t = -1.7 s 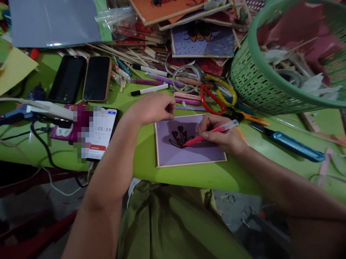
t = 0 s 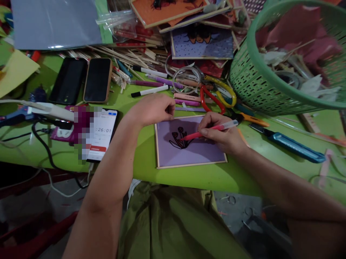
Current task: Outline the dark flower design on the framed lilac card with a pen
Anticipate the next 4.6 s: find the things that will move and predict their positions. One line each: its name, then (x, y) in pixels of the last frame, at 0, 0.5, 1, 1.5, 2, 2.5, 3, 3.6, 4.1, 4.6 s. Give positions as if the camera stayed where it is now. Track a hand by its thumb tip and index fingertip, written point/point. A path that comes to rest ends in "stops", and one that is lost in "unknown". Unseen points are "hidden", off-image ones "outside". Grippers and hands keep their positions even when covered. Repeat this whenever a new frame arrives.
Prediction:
pink pen with clear cap: (209, 132) (211, 131) (209, 131) (211, 132) (212, 132) (212, 132) (212, 125) stops
right hand: (195, 133)/(203, 133) (196, 132)/(203, 133) (195, 132)/(203, 133) (196, 132)/(204, 134) (197, 132)/(204, 134) (197, 132)/(204, 133) (198, 125)/(206, 126) stops

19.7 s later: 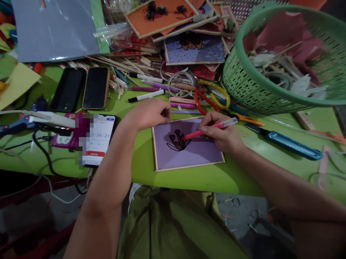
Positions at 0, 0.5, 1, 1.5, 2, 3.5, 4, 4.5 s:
pink pen with clear cap: (210, 129) (210, 130) (210, 130) (210, 130) (210, 131) (210, 132) (212, 126) (228, 144)
right hand: (198, 131)/(204, 132) (197, 131)/(204, 131) (198, 131)/(205, 131) (196, 130)/(204, 130) (195, 130)/(204, 133) (195, 133)/(203, 134) (199, 123)/(199, 123) (215, 140)/(213, 138)

